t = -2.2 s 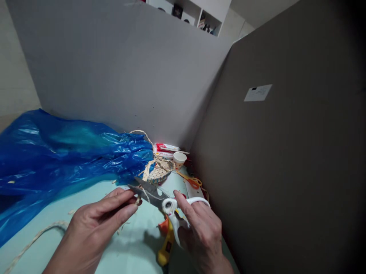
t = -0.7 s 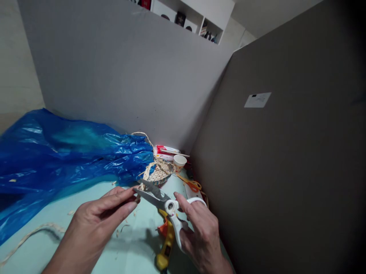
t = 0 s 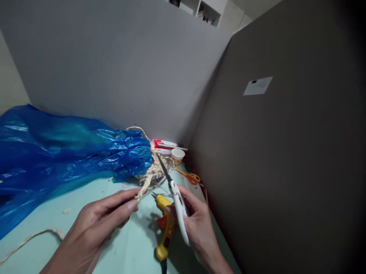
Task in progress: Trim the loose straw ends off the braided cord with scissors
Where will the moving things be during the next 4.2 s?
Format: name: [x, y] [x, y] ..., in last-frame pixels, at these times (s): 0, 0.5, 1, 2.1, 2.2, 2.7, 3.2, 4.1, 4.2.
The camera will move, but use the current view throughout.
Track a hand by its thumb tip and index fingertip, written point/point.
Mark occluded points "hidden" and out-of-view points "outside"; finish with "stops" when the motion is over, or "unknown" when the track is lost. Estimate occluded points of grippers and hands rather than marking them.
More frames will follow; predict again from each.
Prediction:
white-handled scissors: [174, 190] [172, 192] [170, 192] [178, 188] [176, 188] [164, 204] [168, 202] [168, 200] [169, 197]
braided straw cord: [140, 195] [152, 225] [149, 229] [154, 222] [149, 215] [134, 187] [133, 194] [132, 190] [133, 189]
left hand: [138, 199]/[142, 192] [152, 227]/[146, 234] [151, 221]/[143, 241] [157, 229]/[155, 226] [153, 221]/[149, 216] [140, 206]/[137, 188] [138, 198]/[135, 183] [137, 194]/[132, 183] [138, 192]/[134, 183]
right hand: [164, 209]/[167, 191] [153, 221]/[163, 197] [155, 224]/[165, 199] [160, 213]/[171, 193] [163, 211]/[171, 194] [188, 215]/[172, 192] [189, 208]/[177, 188] [188, 206]/[177, 189] [192, 207]/[178, 187]

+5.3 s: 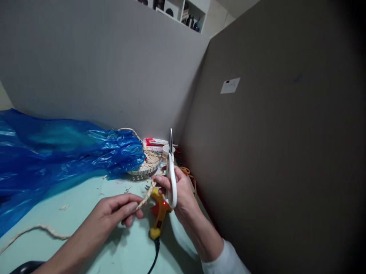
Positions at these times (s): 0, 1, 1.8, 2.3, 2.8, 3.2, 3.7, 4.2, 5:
white-handled scissors: [171, 161] [133, 169] [140, 199] [130, 217] [133, 213] [133, 210] [128, 220] [129, 220] [130, 217]
braided straw cord: [143, 202] [93, 229] [76, 223] [78, 222] [78, 230] [77, 227] [79, 229] [74, 234] [76, 227]
left hand: [145, 201]/[144, 206] [88, 238]/[97, 240] [75, 229]/[84, 214] [65, 235]/[76, 218] [73, 238]/[80, 224] [74, 233]/[82, 219] [74, 238]/[81, 224] [76, 242]/[82, 230] [72, 240]/[80, 227]
right hand: [152, 177]/[163, 170] [106, 192]/[126, 178] [143, 214]/[141, 200] [155, 222]/[134, 204] [156, 210]/[139, 203] [156, 220]/[136, 202] [154, 226]/[132, 205] [155, 216]/[134, 206] [157, 219]/[135, 204]

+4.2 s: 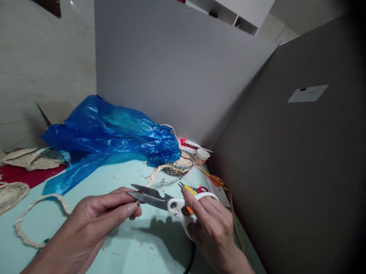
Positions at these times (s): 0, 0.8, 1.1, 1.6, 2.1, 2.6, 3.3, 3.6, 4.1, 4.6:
white-handled scissors: [174, 205] [173, 204] [173, 204] [187, 186] [190, 180] [201, 178] [201, 177] [212, 182] [200, 188] [182, 201]
braided straw cord: [141, 196] [140, 191] [140, 196] [147, 199] [163, 214] [170, 212] [168, 217] [173, 222] [157, 194] [152, 184]
left hand: [145, 203]/[143, 196] [141, 201]/[140, 193] [146, 203]/[143, 195] [143, 207]/[143, 200] [163, 229]/[159, 231] [172, 216]/[164, 225] [170, 223]/[158, 227] [174, 224]/[169, 225] [162, 197]/[157, 200] [155, 194]/[153, 184]
right hand: [198, 212]/[182, 193] [197, 217]/[180, 192] [197, 212]/[182, 193] [171, 201]/[177, 192] [173, 201]/[182, 190] [184, 198]/[193, 184] [184, 197]/[195, 182] [190, 202]/[197, 181] [190, 200]/[195, 188] [199, 212]/[191, 190]

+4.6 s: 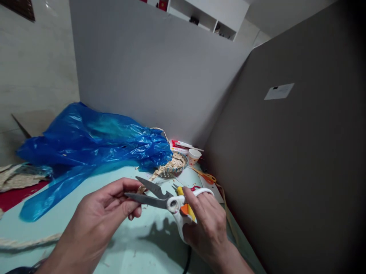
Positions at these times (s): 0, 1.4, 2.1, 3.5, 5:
white-handled scissors: [173, 204] [175, 198] [193, 179] [183, 187] [163, 205]
braided straw cord: [141, 191] [142, 191] [158, 216] [152, 205] hidden
left hand: [144, 200]/[142, 191] [145, 196]/[143, 190] [158, 212]/[155, 228] [149, 202]/[144, 203] unknown
right hand: [191, 213]/[181, 192] [193, 207]/[182, 191] [176, 195]/[181, 187] [165, 210]/[175, 193] [183, 234]/[169, 223]

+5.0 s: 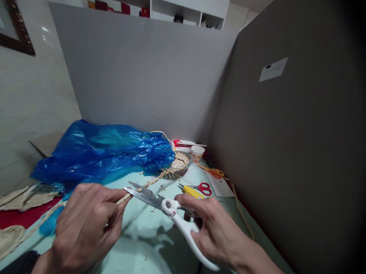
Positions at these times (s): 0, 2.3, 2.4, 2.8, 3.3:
white-handled scissors: [169, 206] [191, 179] [196, 179] [203, 176] [201, 175]
right hand: [192, 234]/[176, 224] [177, 197]/[182, 188] [178, 197]/[185, 187] [181, 197]/[193, 184] [178, 200]/[191, 184]

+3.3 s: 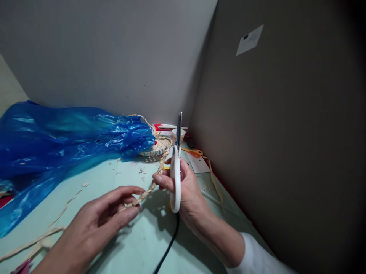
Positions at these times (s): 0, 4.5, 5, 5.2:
white-handled scissors: [176, 154] [142, 191] [151, 169] [162, 164]
braided straw cord: [142, 197] hidden hidden [129, 216]
right hand: [151, 179]/[168, 164] [163, 205]/[158, 206] [138, 194]/[147, 180] [139, 189]/[154, 177]

